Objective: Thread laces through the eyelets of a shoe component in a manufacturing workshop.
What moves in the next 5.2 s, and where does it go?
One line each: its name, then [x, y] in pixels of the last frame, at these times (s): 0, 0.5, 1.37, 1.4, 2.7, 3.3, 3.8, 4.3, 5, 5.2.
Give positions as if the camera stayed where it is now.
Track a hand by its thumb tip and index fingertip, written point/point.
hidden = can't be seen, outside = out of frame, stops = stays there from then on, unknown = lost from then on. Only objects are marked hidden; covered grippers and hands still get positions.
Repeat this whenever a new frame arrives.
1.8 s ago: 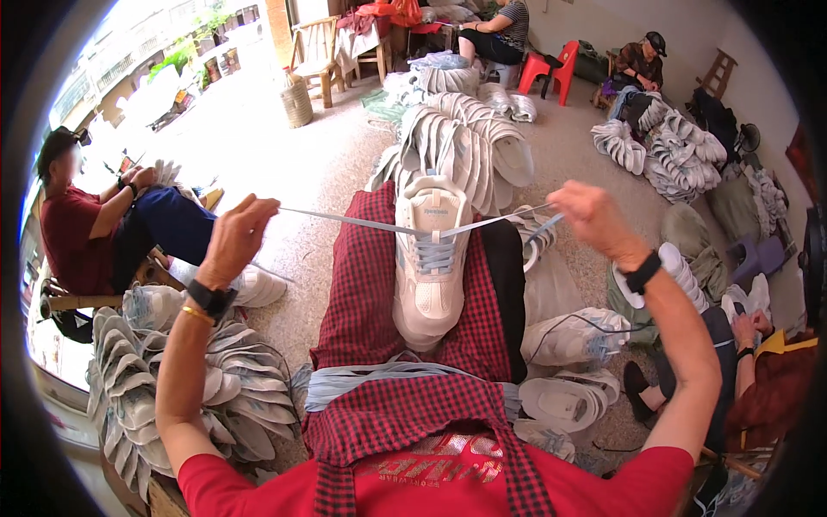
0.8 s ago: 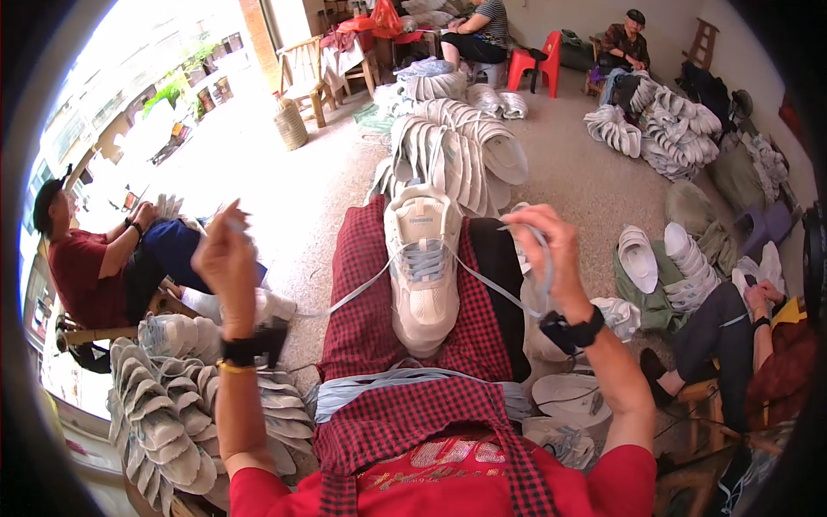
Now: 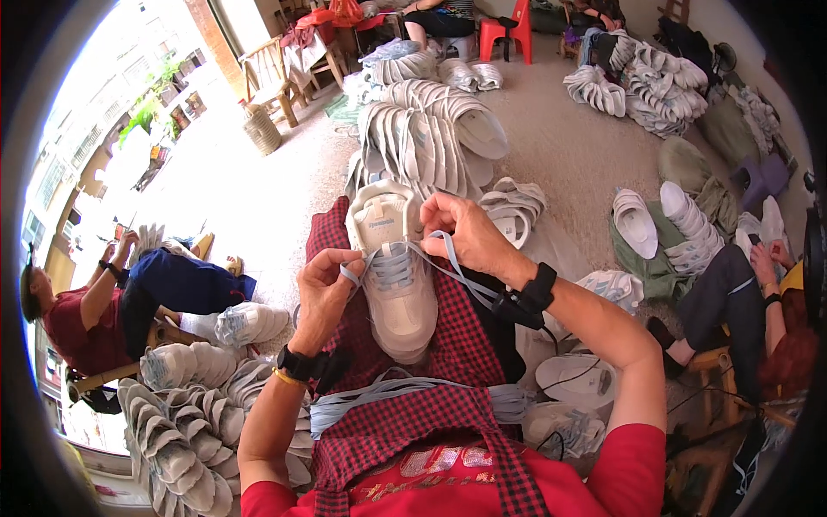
left hand: [360, 261]/[362, 258] [355, 255]/[357, 252] [357, 253]/[374, 227] [358, 252]/[373, 231] [373, 159]/[384, 169] [385, 154]/[400, 184] [217, 237]/[224, 232] [369, 287]/[359, 268] [367, 277]/[347, 271] [361, 273]/[348, 265]
right hand: [427, 244]/[429, 228] [424, 239]/[418, 212] [434, 230]/[426, 219] [436, 231]/[424, 222] [390, 149]/[389, 167] [395, 219]/[387, 218] [545, 154]/[530, 160] [453, 243]/[438, 231] [413, 278]/[428, 259] [425, 271]/[426, 252]

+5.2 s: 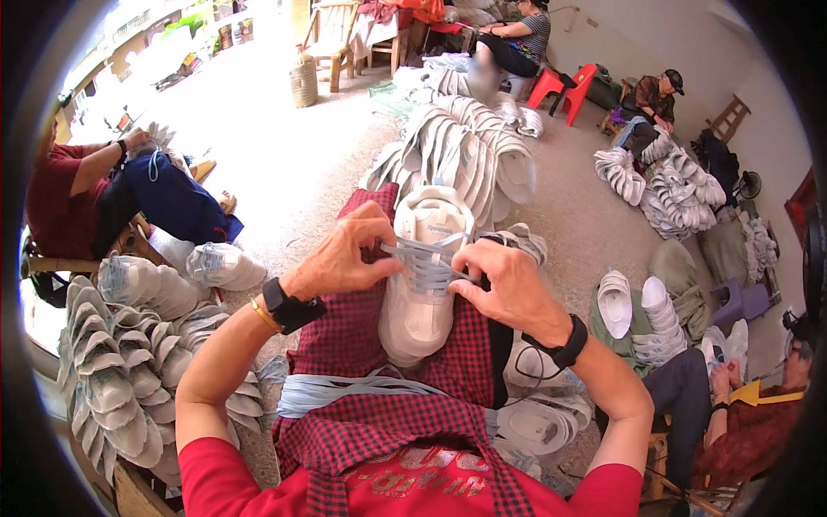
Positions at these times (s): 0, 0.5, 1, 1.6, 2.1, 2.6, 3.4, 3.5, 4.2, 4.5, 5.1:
left hand: [393, 263]/[383, 250] [394, 238]/[392, 235] [388, 231]/[380, 233] [378, 235]/[385, 219] [272, 181]/[274, 179] [251, 172]/[254, 170] [227, 110]/[227, 113] [230, 110]/[229, 118] [251, 172]/[253, 151] [374, 237]/[393, 212] [387, 244]/[399, 223]
right hand: [459, 284]/[466, 267] [478, 246]/[484, 234] [494, 231]/[499, 226] [535, 238]/[527, 229] [588, 242]/[583, 234] [598, 241]/[595, 236] [622, 200]/[620, 193] [622, 199]/[620, 193] [605, 232]/[601, 224] [517, 246]/[508, 218] [478, 233]/[491, 239]

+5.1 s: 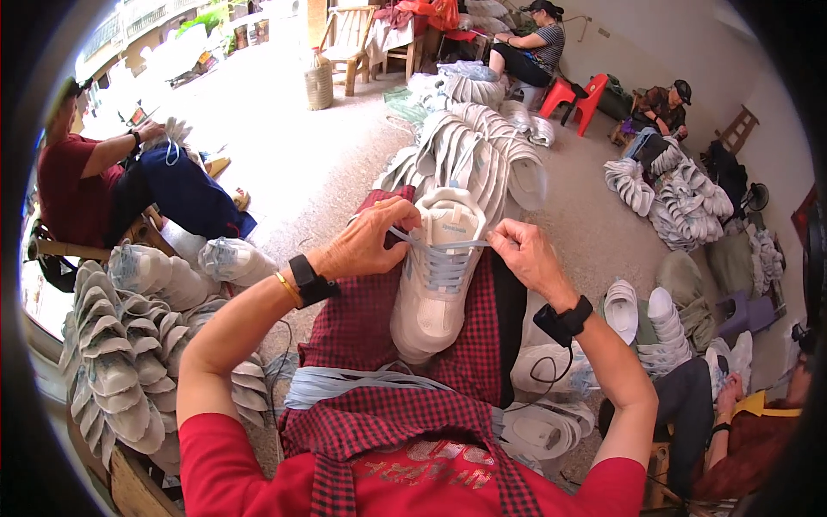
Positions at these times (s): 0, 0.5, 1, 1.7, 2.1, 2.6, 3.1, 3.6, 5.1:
left hand: [402, 244]/[415, 224] [368, 221]/[374, 211] [231, 174]/[243, 165] [297, 175]/[302, 169] [410, 229]/[414, 226] [401, 231]/[406, 224] [404, 236]/[407, 225] [420, 237]/[430, 220] [519, 32]/[513, 50]
right hand: [491, 237]/[502, 244] [515, 248]/[512, 238] [659, 254]/[656, 243] [540, 258]/[539, 254] [487, 247]/[494, 246] [487, 245]/[490, 242] [482, 246]/[480, 237] [487, 247]/[475, 228] [550, 29]/[534, 55]

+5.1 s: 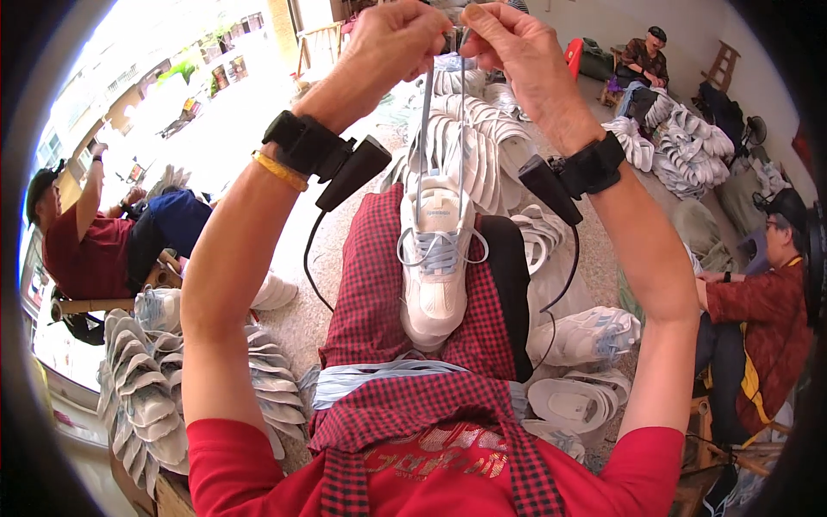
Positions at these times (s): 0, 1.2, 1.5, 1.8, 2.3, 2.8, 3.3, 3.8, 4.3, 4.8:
left hand: [443, 19]/[446, 37] [309, 208]/[330, 206] [314, 214]/[330, 219] [380, 240]/[377, 199] [327, 227]/[330, 219] [320, 225]/[324, 218] [397, 219]/[402, 217] [387, 215]/[387, 212] [411, 225]/[411, 219] [408, 223]/[409, 220]
right hand: [472, 8]/[467, 36] [527, 213]/[526, 211] [544, 219]/[541, 214] [563, 215]/[560, 212] [586, 189]/[582, 175] [475, 216]/[474, 214] [465, 226]/[471, 218] [466, 229]/[467, 211] [470, 218]/[467, 218] [447, 164]/[443, 158]

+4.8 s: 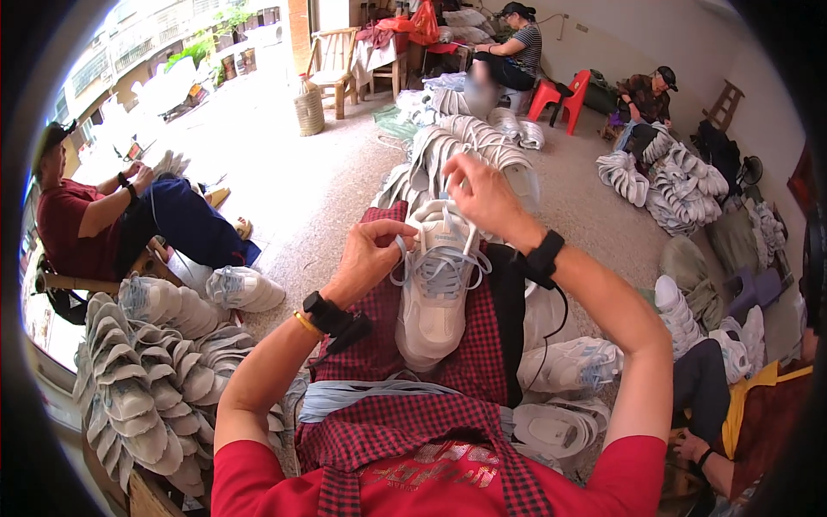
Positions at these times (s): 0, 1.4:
left hand: [412, 240]/[412, 237] [383, 246]/[391, 226]
right hand: [457, 186]/[453, 179] [447, 226]/[449, 206]

